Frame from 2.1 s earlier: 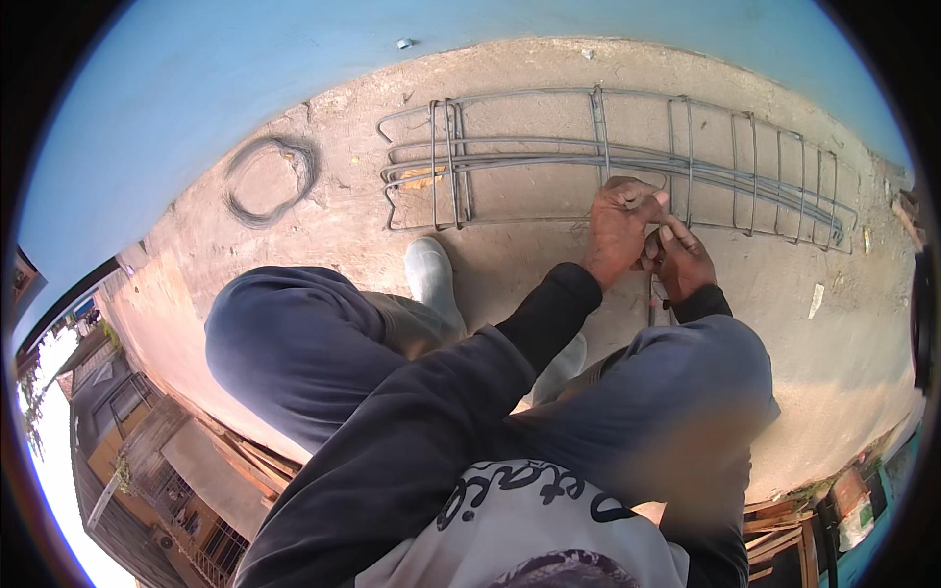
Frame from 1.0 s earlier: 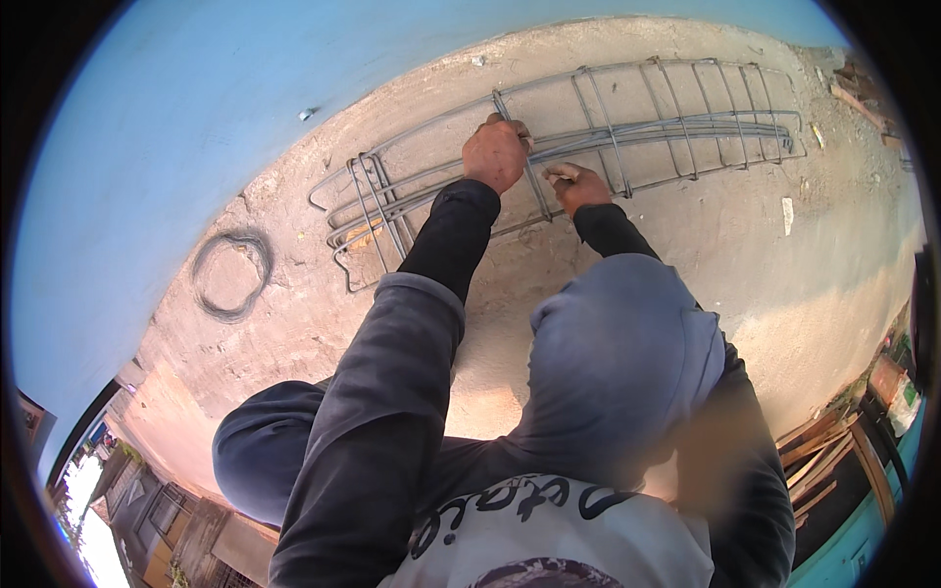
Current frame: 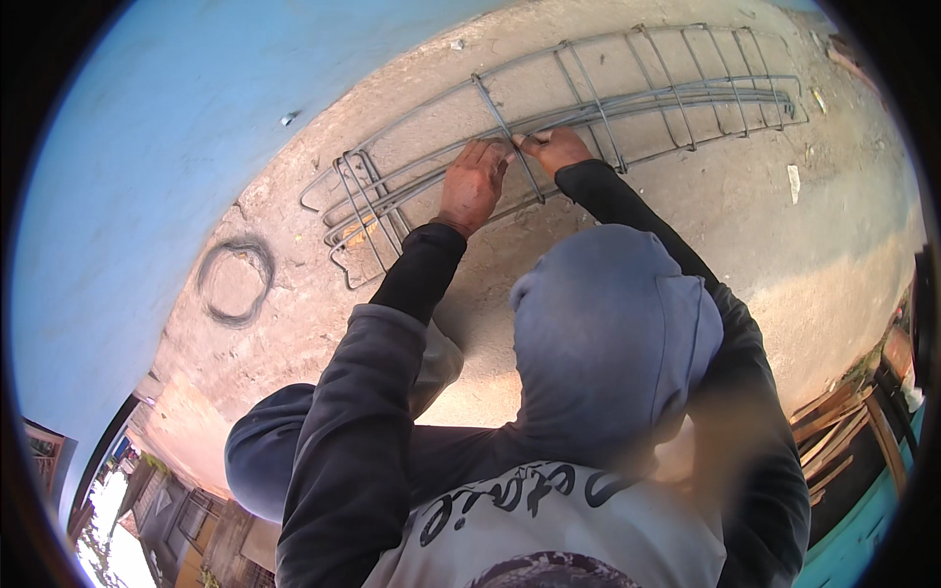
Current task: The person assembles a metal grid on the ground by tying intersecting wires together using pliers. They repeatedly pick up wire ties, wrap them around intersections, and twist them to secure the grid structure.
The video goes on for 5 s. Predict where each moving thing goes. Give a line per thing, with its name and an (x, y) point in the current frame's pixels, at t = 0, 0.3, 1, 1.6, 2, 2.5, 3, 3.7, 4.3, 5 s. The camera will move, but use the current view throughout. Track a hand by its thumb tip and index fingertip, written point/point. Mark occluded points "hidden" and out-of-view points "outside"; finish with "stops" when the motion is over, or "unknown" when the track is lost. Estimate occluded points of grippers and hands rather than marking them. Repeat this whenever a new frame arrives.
left hand: (510, 160)/(507, 150) (516, 167)/(506, 153) (511, 152)/(500, 139) (513, 141)/(508, 142) (505, 159)/(502, 156) (501, 156)/(488, 140) (503, 145)/(497, 128) (510, 152)/(503, 136) (521, 146)/(500, 129) (521, 142)/(501, 134)
right hand: (517, 140)/(527, 148) (511, 144)/(527, 149) (521, 144)/(523, 147) (521, 156)/(520, 152) (515, 149)/(523, 148) (514, 151)/(533, 156) (516, 151)/(531, 158) (521, 152)/(530, 152) (515, 128)/(520, 121) (540, 148)/(550, 149)

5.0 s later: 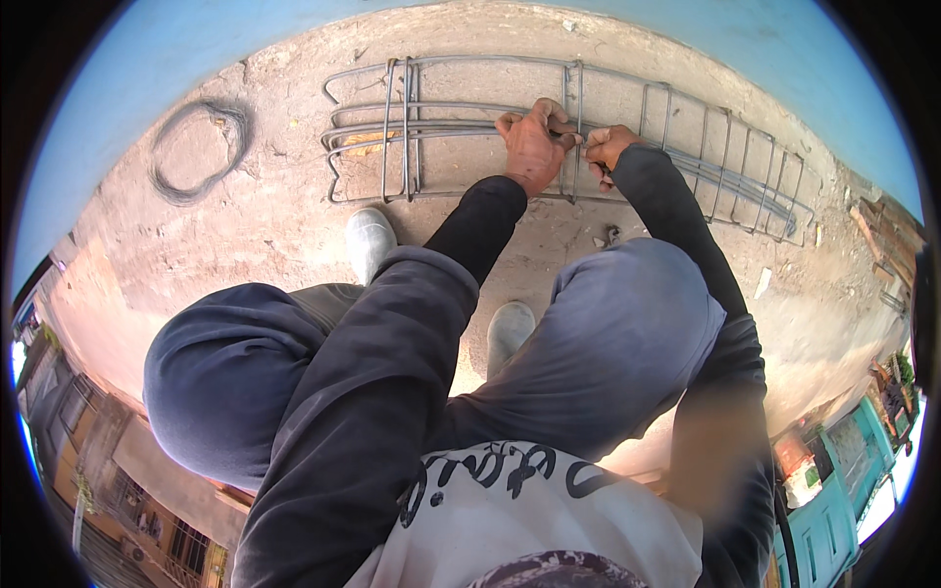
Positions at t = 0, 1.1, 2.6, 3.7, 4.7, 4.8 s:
pliers with red and black handles: (607, 238) (607, 238) (645, 147) (642, 149) (662, 146) (669, 151)
left hand: (577, 140)/(563, 123) (545, 150)/(561, 98) (527, 125)/(539, 56) (527, 126)/(538, 56) (664, 152)/(671, 123) (667, 157)/(675, 126)
right hand: (584, 152)/(591, 158) (593, 317)/(593, 313) (665, 160)/(647, 127) (670, 164)/(662, 157) (689, 161)/(686, 118) (703, 163)/(695, 121)

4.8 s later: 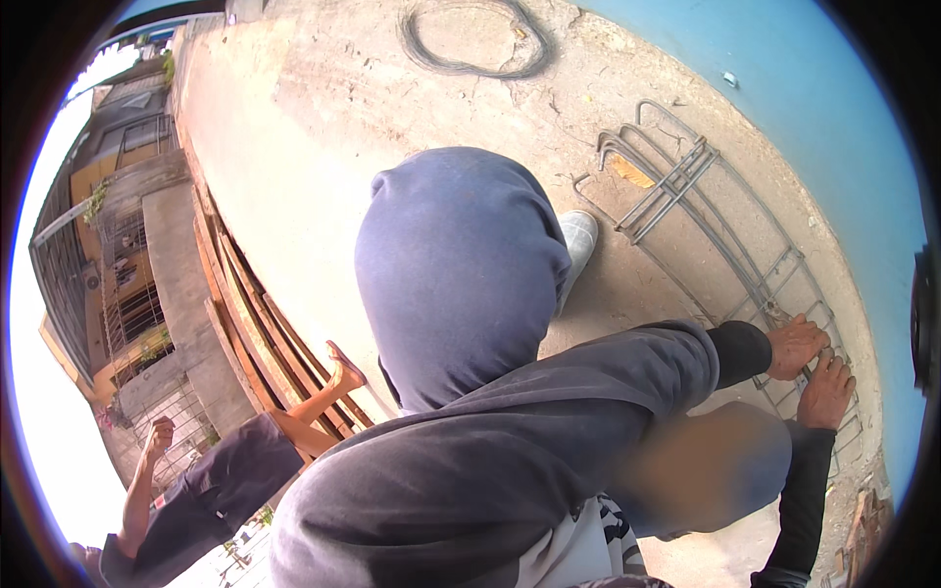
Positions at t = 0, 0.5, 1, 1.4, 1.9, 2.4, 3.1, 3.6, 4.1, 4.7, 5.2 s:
pliers with red and black handles: (798, 357) (801, 363) (804, 369) (807, 375) (750, 368) (747, 357) stops
short piece of tie wire: hidden hidden hidden hidden (771, 283) (767, 260) (799, 238) (662, 90) (722, 184) (648, 211) (672, 223)
rectangular steel stirrup: (673, 196) (673, 196) (673, 196) (673, 196) (673, 196) (673, 196) (673, 196) (673, 196) (673, 196) (679, 197) (705, 215)
left hand: (796, 361)/(816, 346) (803, 380)/(814, 361) (804, 368)/(814, 351) (789, 360)/(794, 358) (767, 287)/(777, 274) (778, 271)/(769, 268) (794, 226)/(783, 214) (669, 67)/(634, 53) (709, 160)/(717, 146) (711, 165)/(710, 153) (742, 180)/(741, 173)
right hand: (811, 383)/(828, 353) (801, 383)/(804, 378) (813, 368)/(820, 371) (801, 377)/(813, 360) (753, 412)/(747, 412) (740, 401)/(734, 399) (796, 262)/(800, 244) (674, 125)/(669, 118) (713, 206)/(715, 205) (647, 232)/(647, 235) (670, 247)/(667, 249)

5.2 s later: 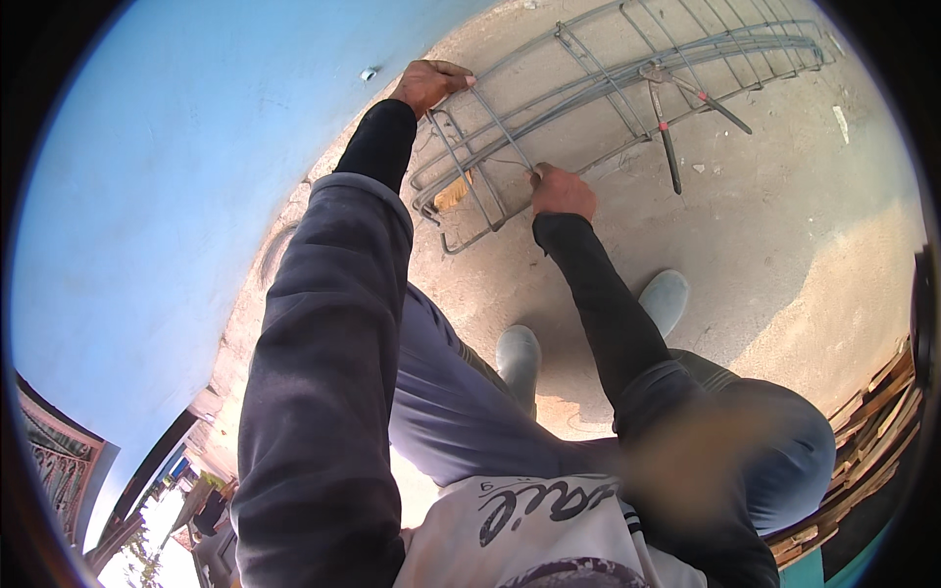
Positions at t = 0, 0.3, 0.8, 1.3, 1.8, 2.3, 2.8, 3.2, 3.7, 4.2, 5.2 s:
short piece of tie wire: (513, 163) (538, 148) (567, 149) (640, 147) (620, 157) (582, 166) (575, 171) stops
rectangular steel stirrup: (503, 128) (525, 113) (524, 113) (535, 123) (525, 117) (538, 108) (535, 118) stops
left hand: (476, 77)/(474, 74) (493, 67)/(491, 64) (493, 74)/(487, 66) (498, 63)/(480, 62) (568, 166)/(550, 168) (578, 151)/(568, 144) (585, 157)/(576, 157) (566, 196)/(576, 184) (575, 190)/(572, 175) (571, 181)/(562, 167) (577, 180)/(578, 170)
right hand: (536, 173)/(542, 175) (561, 159)/(563, 160) (560, 152)/(565, 152) (635, 161)/(628, 158) (609, 183)/(604, 180) (582, 179)/(585, 173) (579, 184)/(584, 175) (582, 184)/(583, 174) (583, 179)/(583, 171) stops

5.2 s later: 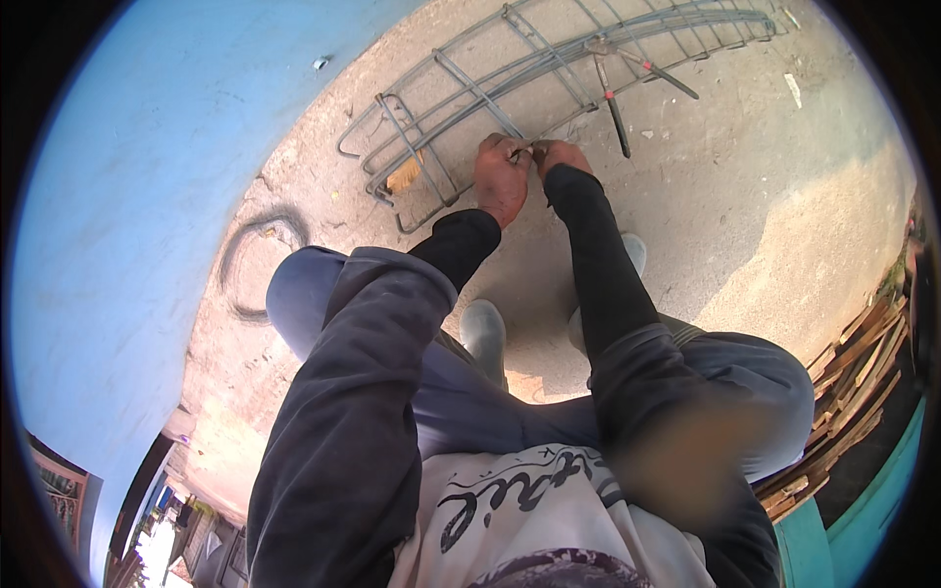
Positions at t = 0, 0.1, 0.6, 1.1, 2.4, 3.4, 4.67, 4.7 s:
pliers with red and black handles: (626, 81) (626, 81) (626, 81) (626, 81) (621, 85) (585, 142) (584, 160) (582, 159)
short piece of tie wire: (526, 148) (531, 153) (542, 149) (551, 140) (560, 151) (547, 146) stops
left hand: (526, 152)/(527, 144) (529, 157)/(533, 145) (523, 159)/(519, 138) (541, 154)/(526, 137) (451, 55)/(441, 59) (467, 41)/(458, 40) stops
right hand: (533, 151)/(534, 150) (536, 153)/(536, 150) (555, 177)/(559, 178) (552, 124)/(553, 121) (622, 113)/(632, 74) (601, 158)/(581, 129) (606, 178)/(576, 144) (605, 177)/(573, 143)

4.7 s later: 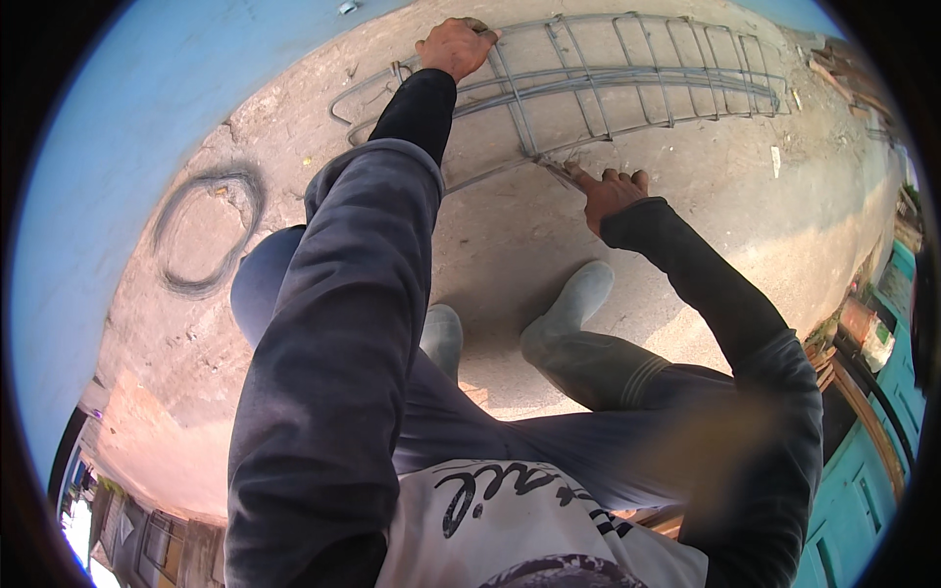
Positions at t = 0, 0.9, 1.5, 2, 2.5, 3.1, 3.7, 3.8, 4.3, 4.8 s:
pliers with red and black handles: (591, 185) (592, 190) (592, 193) (577, 191) (589, 210) (598, 186) (591, 204) (589, 202) (588, 217) (603, 235)
left hand: (496, 35)/(481, 32) (502, 36)/(487, 32) (500, 36)/(485, 29) (490, 37)/(474, 28) (578, 181)/(594, 202) (586, 157)/(593, 163) (587, 167)/(590, 183) (587, 164)/(590, 179) (582, 168)/(588, 187) (550, 183)/(548, 196)
right hand: (601, 206)/(576, 166) (591, 204)/(587, 171) (591, 197)/(591, 182) (565, 200)/(575, 200) (575, 209)/(581, 213) (634, 217)/(633, 181) (598, 239)/(601, 240) (605, 242)/(615, 216) (600, 236)/(598, 259) (611, 244)/(600, 273)

